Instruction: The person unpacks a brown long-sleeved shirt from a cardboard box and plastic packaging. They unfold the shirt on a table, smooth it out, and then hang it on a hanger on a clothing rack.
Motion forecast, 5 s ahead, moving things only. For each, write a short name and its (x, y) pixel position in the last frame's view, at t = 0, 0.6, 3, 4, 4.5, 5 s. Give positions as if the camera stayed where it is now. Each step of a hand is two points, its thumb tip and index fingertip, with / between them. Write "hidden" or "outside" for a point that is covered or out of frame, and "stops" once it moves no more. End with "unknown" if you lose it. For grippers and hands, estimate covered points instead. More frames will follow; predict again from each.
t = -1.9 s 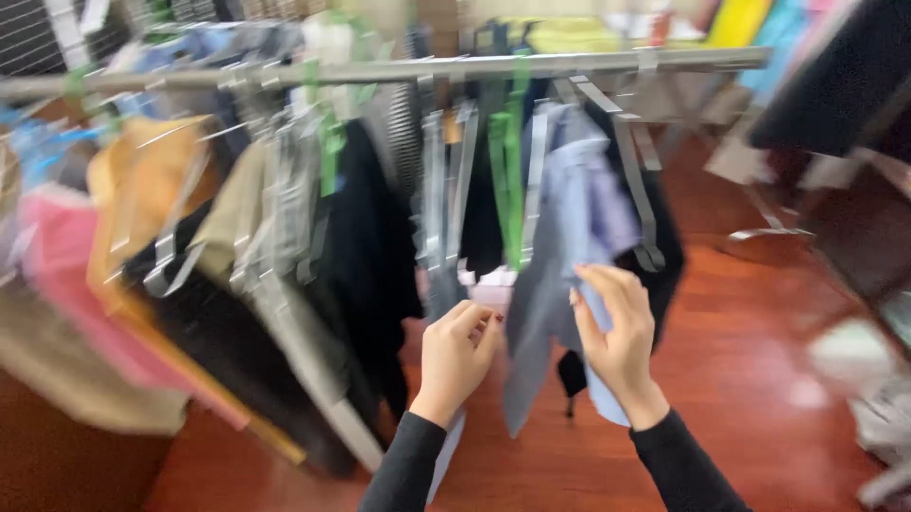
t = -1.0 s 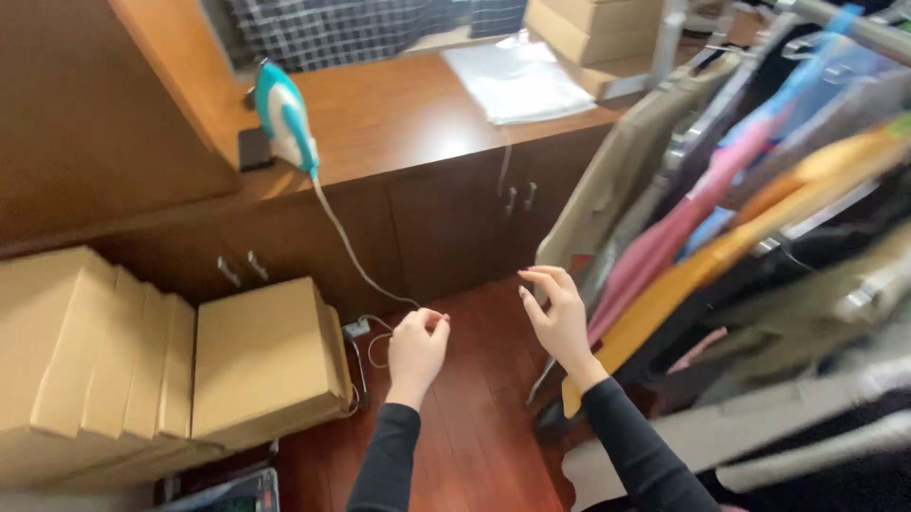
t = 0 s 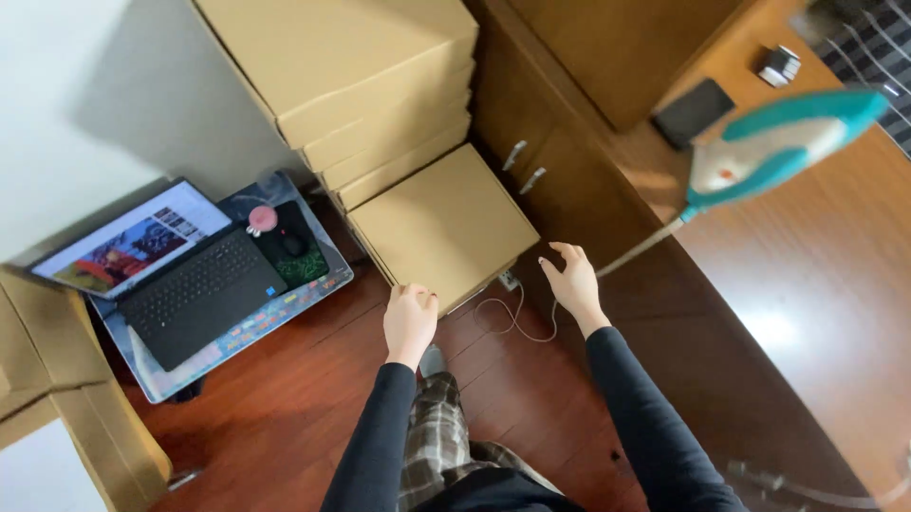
flat brown cardboard box: (444, 229) (445, 240) (637, 391) (824, 291) (853, 253) (865, 259)
left hand: (435, 298)/(427, 297) (409, 258)/(380, 263) (538, 373)/(522, 352) (830, 249)/(822, 211) (884, 218)/(908, 197) (867, 213)/(830, 191)
right hand: (543, 261)/(552, 247) (500, 204)/(523, 198) outside outside outside outside

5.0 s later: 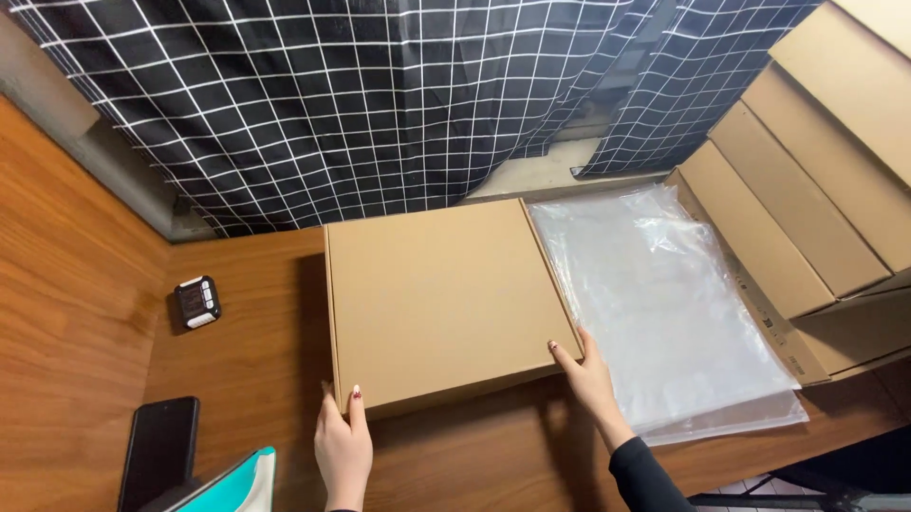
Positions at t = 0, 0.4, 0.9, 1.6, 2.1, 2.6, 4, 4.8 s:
flat brown cardboard box: (444, 303) (446, 300) (447, 304) (455, 308) (443, 256) (433, 250) (409, 245) (409, 245)
brown shirt in clear plastic bag: hidden hidden hidden (445, 294) (445, 294) (445, 294) (440, 312) (620, 317)
left hand: (355, 393)/(326, 383) (348, 397)/(340, 383) (347, 397)/(338, 393) (282, 305)/(271, 278) (300, 234)/(299, 250) (271, 170)/(262, 174) (389, 321)/(366, 330) (572, 274)/(548, 271)
right hand: (554, 345)/(578, 326) (565, 343)/(559, 344) (566, 339)/(569, 357) (684, 220)/(632, 207) (568, 205)/(566, 209) (567, 151)/(566, 152) (488, 288)/(517, 272) (710, 331)/(740, 309)

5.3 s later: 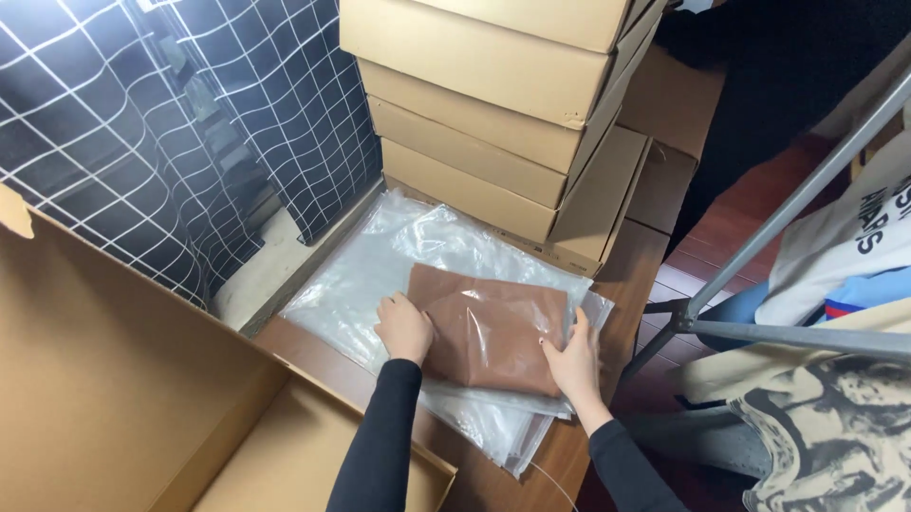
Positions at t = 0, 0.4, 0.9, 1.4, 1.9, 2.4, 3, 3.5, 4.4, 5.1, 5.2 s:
flat brown cardboard box: (214, 427) (214, 427) (214, 427) (214, 427) (226, 453) (288, 458) (300, 484) (306, 480) (300, 450) (293, 445) (279, 442)
left hand: (421, 313)/(406, 307) (472, 320)/(447, 295) (435, 336)/(407, 315) outside outside outside outside outside outside outside outside
right hand: (544, 339)/(578, 309) (489, 323)/(504, 293) (504, 332)/(523, 301) (161, 351)/(178, 277) (194, 320)/(203, 327) (293, 398)/(301, 394) (392, 464)/(368, 418) (462, 466)/(411, 429) outside/(295, 462) (354, 452)/(339, 438) (337, 440)/(327, 413)

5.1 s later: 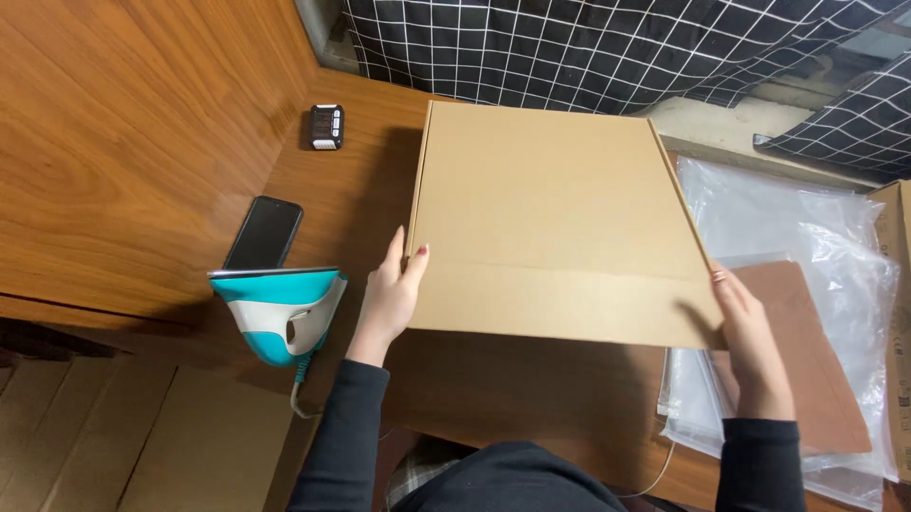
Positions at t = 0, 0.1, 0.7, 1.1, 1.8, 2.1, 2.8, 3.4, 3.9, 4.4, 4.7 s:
flat brown cardboard box: (552, 220) (563, 210) (615, 170) (611, 159) (615, 132) (612, 124) (610, 115) (604, 110) stops
left hand: (421, 246)/(401, 226) (403, 218)/(401, 199) (408, 115)/(408, 149) (413, 83)/(401, 147) (416, 58)/(397, 108) (418, 51)/(400, 97) (417, 41)/(400, 89) (417, 38)/(400, 86) (414, 34)/(394, 80) (416, 33)/(399, 79) (423, 33)/(404, 76)
right hand: (718, 275)/(699, 257) (802, 257)/(742, 238) (859, 166)/(837, 155) (870, 141)/(836, 159) (866, 103)/(840, 156) (865, 92)/(825, 128) (857, 74)/(823, 133) (861, 59)/(825, 117) (861, 54)/(826, 123) (866, 52)/(838, 117) (856, 71)/(837, 131)

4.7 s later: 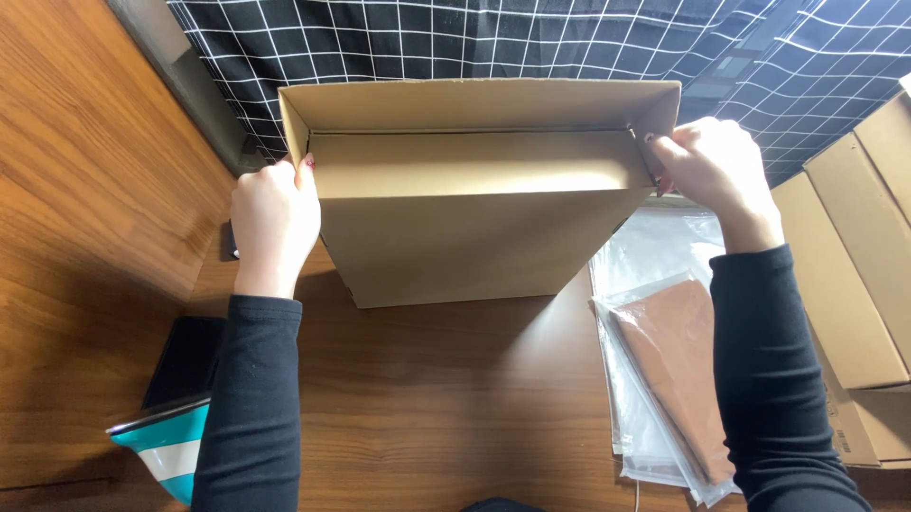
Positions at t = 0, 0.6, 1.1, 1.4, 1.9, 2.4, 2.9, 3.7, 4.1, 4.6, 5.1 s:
flat brown cardboard box: (475, 199) (485, 207) (471, 203) (467, 211) (490, 303) (462, 293) (462, 293) (459, 339) (463, 426) outside outside
left hand: (306, 160)/(297, 195) (368, 35)/(352, 13) (435, 138)/(429, 107) (383, 145)/(358, 120) (359, 279)/(317, 242) (401, 361)/(363, 331) (419, 299)/(393, 265) (378, 381)/(339, 361) (368, 476)/(337, 439) outside outside
right hand: (660, 142)/(664, 187) (605, 12)/(600, 29) (474, 126)/(485, 105) (541, 133)/(566, 126) (615, 282)/(653, 235) (535, 346)/(554, 312) (489, 274)/(515, 241) (554, 351)/(598, 326) (573, 430)/(616, 406) outside outside

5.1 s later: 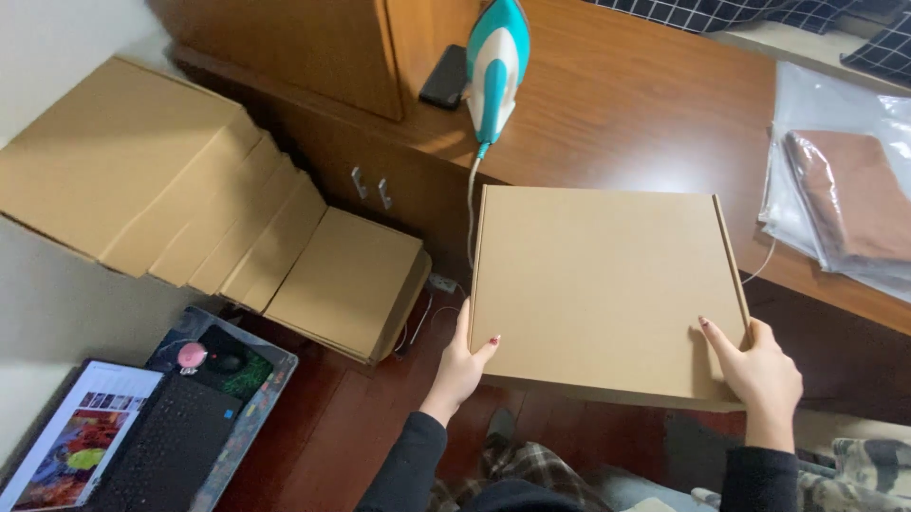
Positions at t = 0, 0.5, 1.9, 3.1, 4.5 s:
flat brown cardboard box: (605, 292) (230, 414) outside outside hidden
left hand: (495, 338)/(468, 298) (179, 494)/(150, 435) (96, 202)/(18, 166) (68, 382)/(6, 363) (621, 349)/(612, 295)
right hand: (706, 319)/(743, 325) (454, 335)/(505, 301) (122, 100)/(133, 81) (100, 329)/(109, 287) (691, 363)/(721, 348)

